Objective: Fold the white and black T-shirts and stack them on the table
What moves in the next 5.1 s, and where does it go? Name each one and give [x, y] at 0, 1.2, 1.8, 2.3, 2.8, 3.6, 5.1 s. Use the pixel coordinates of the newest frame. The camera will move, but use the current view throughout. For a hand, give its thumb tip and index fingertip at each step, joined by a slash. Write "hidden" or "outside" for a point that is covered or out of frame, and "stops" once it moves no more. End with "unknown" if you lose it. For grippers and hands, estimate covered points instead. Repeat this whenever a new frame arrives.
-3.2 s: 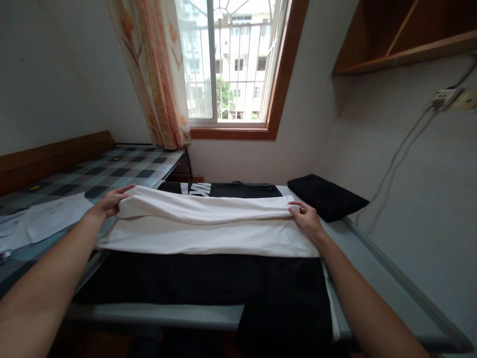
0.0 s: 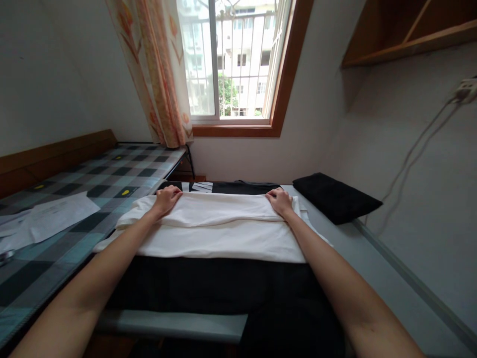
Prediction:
left hand: [183, 194]/[182, 196] [141, 205]/[139, 198] [139, 206]/[137, 191] [142, 202]/[138, 195] [179, 204]/[177, 200] [234, 217]/[235, 218] [204, 208]/[201, 198]
right hand: [267, 195]/[266, 197] [288, 219]/[290, 211] [295, 215]/[292, 215] [295, 217]/[292, 216] [296, 218]/[295, 217] [299, 216]/[298, 220] [271, 216]/[276, 206]

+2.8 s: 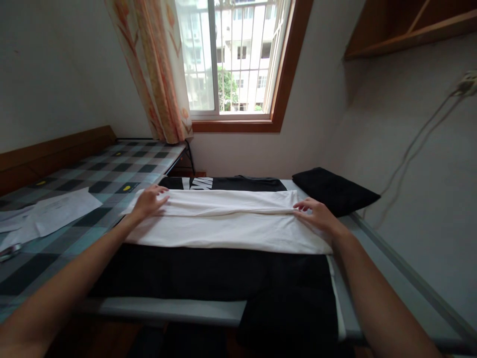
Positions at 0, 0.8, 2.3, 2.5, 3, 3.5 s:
white T-shirt: [225, 219] [216, 219] [216, 218] [215, 218] [219, 218] [220, 217]
left hand: [180, 199]/[178, 195] [234, 211]/[235, 212] [205, 202]/[201, 193] [188, 198]/[181, 191] [199, 202]/[197, 194] [180, 198]/[176, 191]
right hand: [295, 211]/[294, 211] [298, 209]/[297, 213] [271, 210]/[276, 200] [272, 209]/[278, 200] [272, 211]/[272, 200] [272, 212]/[270, 202]

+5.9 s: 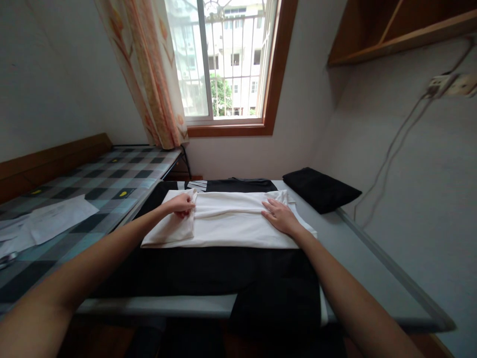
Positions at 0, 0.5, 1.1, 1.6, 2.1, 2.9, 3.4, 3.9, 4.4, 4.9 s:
left hand: [196, 208]/[191, 208] [200, 217]/[198, 200] [193, 236]/[199, 216] [192, 235]/[196, 229] [203, 209]/[200, 214] [201, 204]/[194, 217] [201, 199]/[199, 200] [201, 198]/[198, 192] [200, 199]/[198, 195] [196, 193]/[197, 192]

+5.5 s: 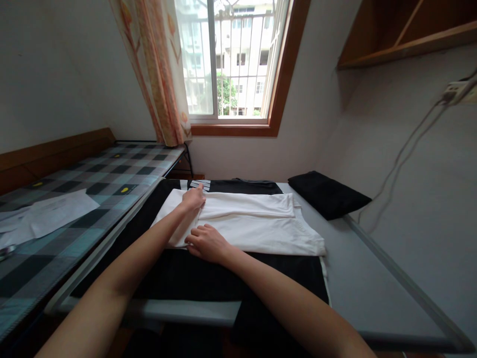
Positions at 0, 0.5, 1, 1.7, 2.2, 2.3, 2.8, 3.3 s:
left hand: [203, 200]/[203, 190] [206, 193]/[207, 189] [208, 193]/[208, 191] [201, 204]/[202, 195] [204, 206]/[205, 198] [207, 207]/[208, 198] [210, 211]/[210, 201] [210, 211]/[210, 202]
right hand: [188, 248]/[190, 245] [190, 248]/[192, 246] [188, 250]/[195, 247] [189, 250]/[194, 249] [221, 213]/[226, 202] [221, 214]/[226, 204] [225, 212]/[228, 202] [281, 206]/[283, 201]

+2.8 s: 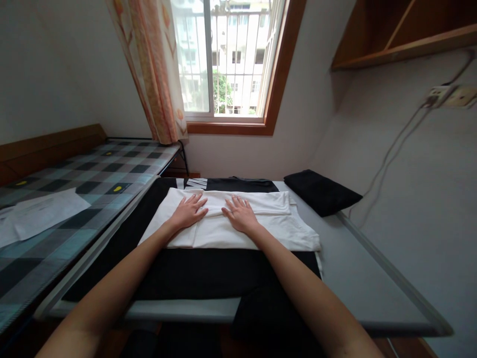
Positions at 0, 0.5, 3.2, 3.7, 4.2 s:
right hand: [223, 210]/[226, 200] [278, 204]/[279, 199] [284, 203]/[290, 203] [283, 204]/[284, 203] [284, 209]/[286, 198]

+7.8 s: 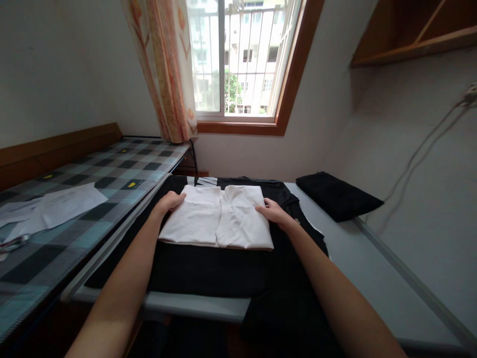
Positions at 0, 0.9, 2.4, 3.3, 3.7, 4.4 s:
white T-shirt: [220, 215] [248, 209] stops
left hand: [187, 197]/[182, 202] [208, 203]/[209, 196] [209, 199]/[201, 197] [229, 214]/[228, 200] stops

